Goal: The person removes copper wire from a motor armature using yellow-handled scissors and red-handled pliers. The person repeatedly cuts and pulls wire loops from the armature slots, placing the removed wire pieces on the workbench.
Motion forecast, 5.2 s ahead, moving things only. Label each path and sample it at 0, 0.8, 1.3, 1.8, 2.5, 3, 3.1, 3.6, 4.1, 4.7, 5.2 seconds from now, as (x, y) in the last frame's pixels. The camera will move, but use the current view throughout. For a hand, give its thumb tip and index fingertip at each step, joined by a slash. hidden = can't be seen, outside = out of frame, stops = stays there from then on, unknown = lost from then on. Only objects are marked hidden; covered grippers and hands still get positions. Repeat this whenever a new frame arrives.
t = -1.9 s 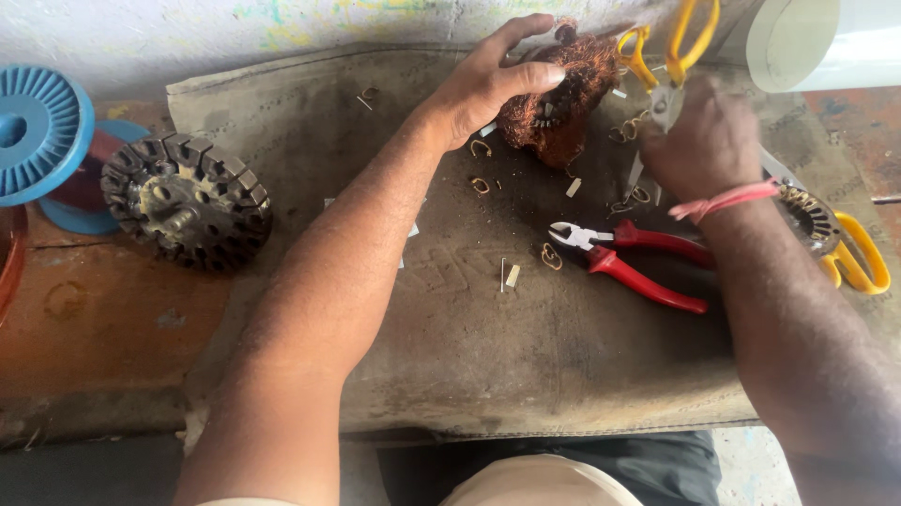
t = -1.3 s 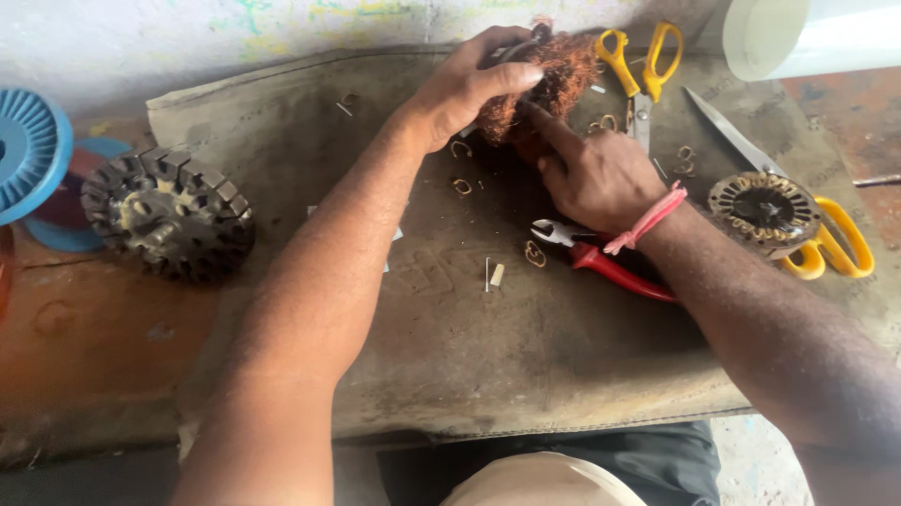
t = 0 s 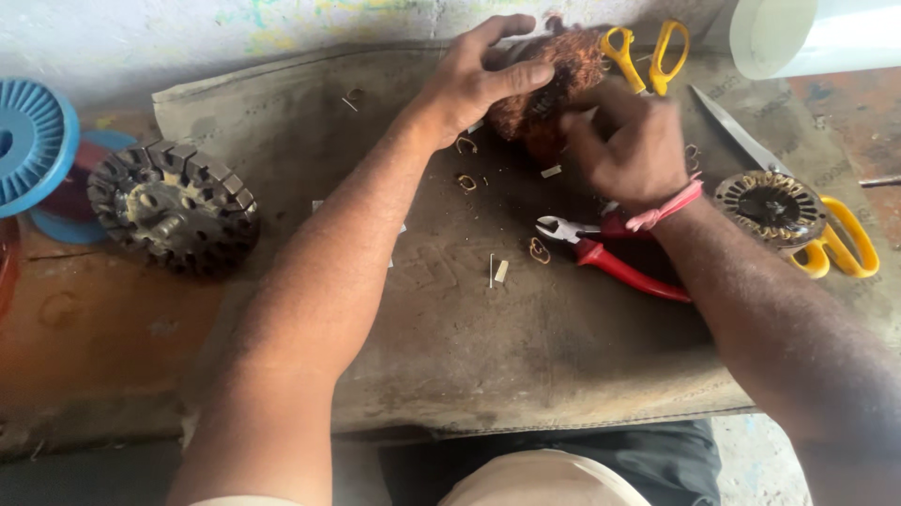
yellow-handled scissors: (649, 91) (649, 91) (649, 91) (649, 91) (649, 91) (649, 91) (649, 91) (649, 91) (641, 101) (675, 65) (670, 48)
left hand: (539, 82)/(533, 24) (539, 104)/(530, 29) (534, 111)/(528, 33) (531, 102)/(529, 22) (527, 82)/(528, 34) (541, 77)/(530, 34) (543, 75)/(529, 32) (541, 75)/(526, 32) (546, 77)/(530, 31) stops
right hand: (571, 121)/(573, 107) (564, 148)/(571, 144) (591, 101)/(593, 93) (550, 98)/(583, 79) (556, 102)/(569, 77) (532, 113)/(567, 66) (538, 114)/(568, 64) (560, 126)/(580, 69) (624, 132)/(661, 81) (679, 74)/(668, 61) (650, 77)/(659, 66)

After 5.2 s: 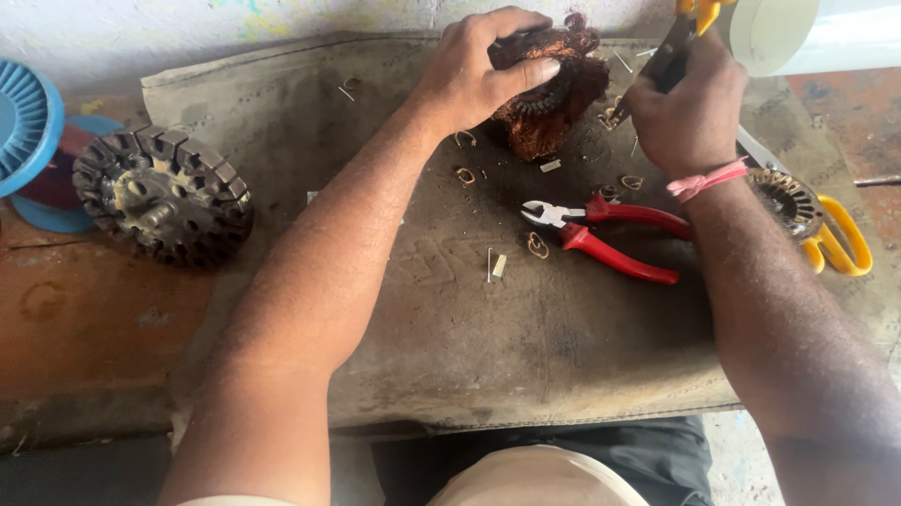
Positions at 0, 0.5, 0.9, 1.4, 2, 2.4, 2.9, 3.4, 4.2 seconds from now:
yellow-handled scissors: (679, 39) (711, 27) (713, 33) (677, 65) (689, 100) (607, 185) (600, 197) (622, 179) (616, 178)
right hand: (657, 70)/(666, 58) (635, 80)/(647, 56) (638, 75)/(640, 93) (609, 96)/(602, 91) (617, 105)/(619, 96) (572, 160)/(562, 139) (560, 176)/(559, 153) (568, 170)/(565, 147) (565, 172)/(564, 147)

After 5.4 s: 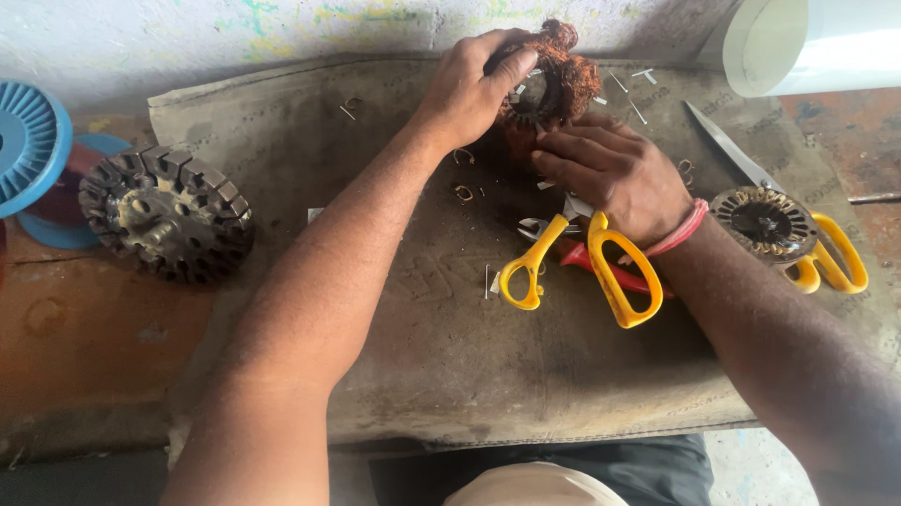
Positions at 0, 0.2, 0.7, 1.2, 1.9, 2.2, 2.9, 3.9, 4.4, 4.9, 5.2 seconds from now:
motor stator with copper wire windings: (539, 89) (536, 85) (539, 84) (548, 104) (555, 107) stops
yellow-handled scissors: (577, 208) (574, 206) (570, 195) (706, 58) (683, 84) (675, 125) (638, 155) (611, 206) (607, 209) (618, 203) (605, 207)
left hand: (532, 56)/(528, 39) (527, 45)/(523, 37) (534, 55)/(523, 34) (536, 115)/(537, 49) (532, 113)/(547, 52) (531, 109)/(547, 46) (532, 115)/(563, 53) (543, 116)/(564, 49) stops
right hand: (564, 187)/(538, 153) (565, 184)/(540, 150) (548, 157)/(528, 135) (669, 84)/(673, 76) (633, 103)/(651, 98) (598, 127)/(621, 103) (574, 146)/(582, 129) (575, 174)/(571, 156) (573, 178)/(569, 160) (573, 174)/(573, 156) (571, 178)/(566, 159)

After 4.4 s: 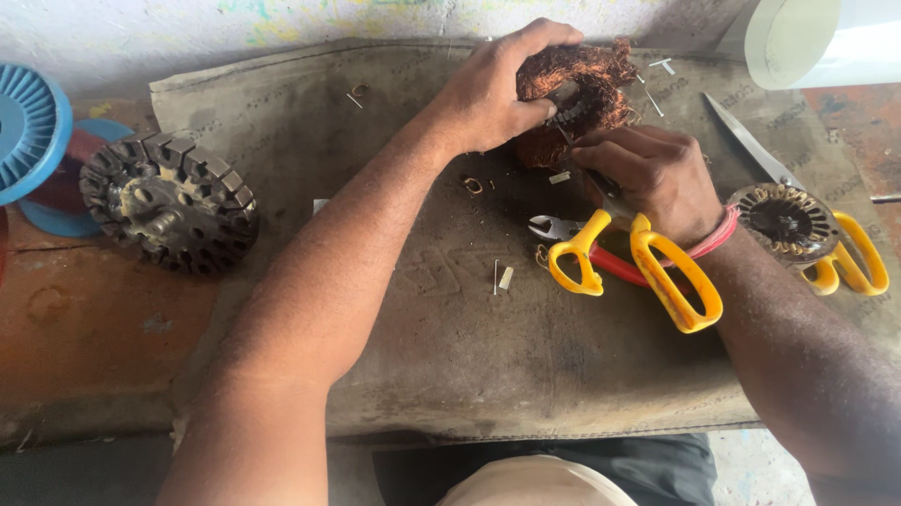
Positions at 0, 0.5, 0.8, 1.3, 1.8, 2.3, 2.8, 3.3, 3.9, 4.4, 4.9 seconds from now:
motor stator with copper wire windings: (570, 100) (570, 99) (569, 99) (568, 98) (565, 98) (569, 95) (561, 85) (566, 92) (560, 77) stops
yellow-handled scissors: (618, 209) (630, 203) (616, 207) (651, 159) (604, 207) (608, 207) (604, 205) (614, 197) (595, 202) (593, 204) (597, 176)
left hand: (551, 109)/(575, 38) (551, 108)/(575, 38) (549, 108)/(575, 38) (544, 103)/(575, 40) (542, 99)/(572, 37) (547, 98)/(571, 36) (542, 87)/(555, 23) (547, 90)/(566, 30) (543, 76)/(546, 22) (542, 67)/(536, 17) (551, 81)/(550, 20)
right hand: (584, 176)/(580, 158) (583, 172)/(584, 153) (581, 176)/(576, 157) (586, 149)/(593, 133) (571, 169)/(567, 156) (568, 180)/(563, 155) (576, 176)/(560, 152) (578, 177)/(564, 151) (574, 182)/(556, 144) (579, 176)/(556, 143) (564, 160)/(552, 129)

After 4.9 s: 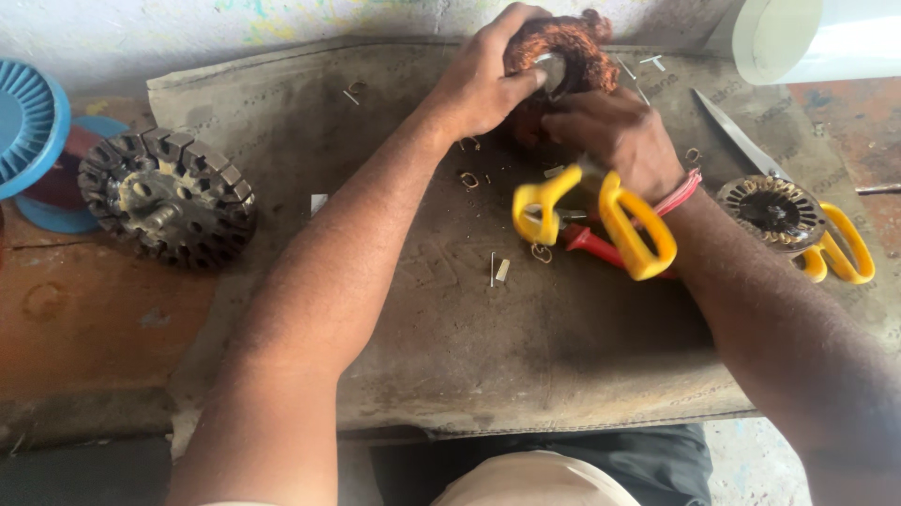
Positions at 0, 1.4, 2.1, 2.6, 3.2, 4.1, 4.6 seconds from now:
yellow-handled scissors: (591, 167) (600, 198) (612, 186) (613, 185) (616, 188) (594, 200) (592, 199)
left hand: (546, 76)/(545, 16) (547, 86)/(553, 37) stops
right hand: (559, 152)/(547, 122) (571, 177)/(565, 149) (565, 166)/(567, 145) (571, 161)/(574, 141) (571, 164)/(572, 145) (565, 177)/(556, 154) (563, 177)/(555, 148)

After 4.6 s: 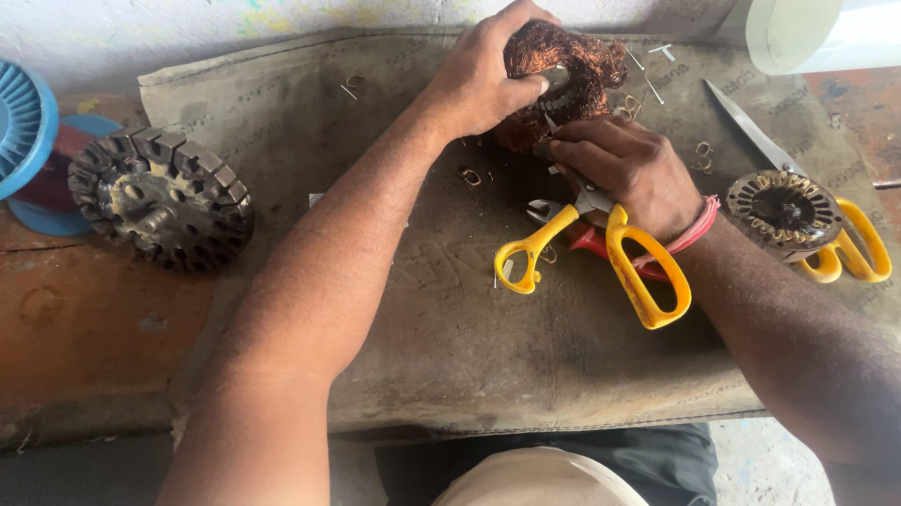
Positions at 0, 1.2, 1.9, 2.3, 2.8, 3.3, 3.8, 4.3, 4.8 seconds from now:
motor stator with copper wire windings: (559, 82) (562, 75) (549, 57) (544, 70) (560, 81) stops
yellow-handled scissors: (593, 201) (573, 207) (578, 177) (595, 173) (607, 206) (593, 200) (574, 203) (572, 204) (598, 182)
left hand: (542, 82)/(550, 30) (558, 65)/(537, 18) (538, 45)/(518, 36) (547, 78)/(531, 26) (547, 83)/(541, 28) (541, 80)/(552, 16) stops
right hand: (563, 179)/(555, 149) (564, 190)/(545, 145) (552, 132)/(537, 117) (575, 130)/(563, 108) (578, 177)/(572, 157) (559, 165)/(561, 147) (554, 180)/(551, 153) (550, 198)/(546, 152) (555, 161)/(558, 149)

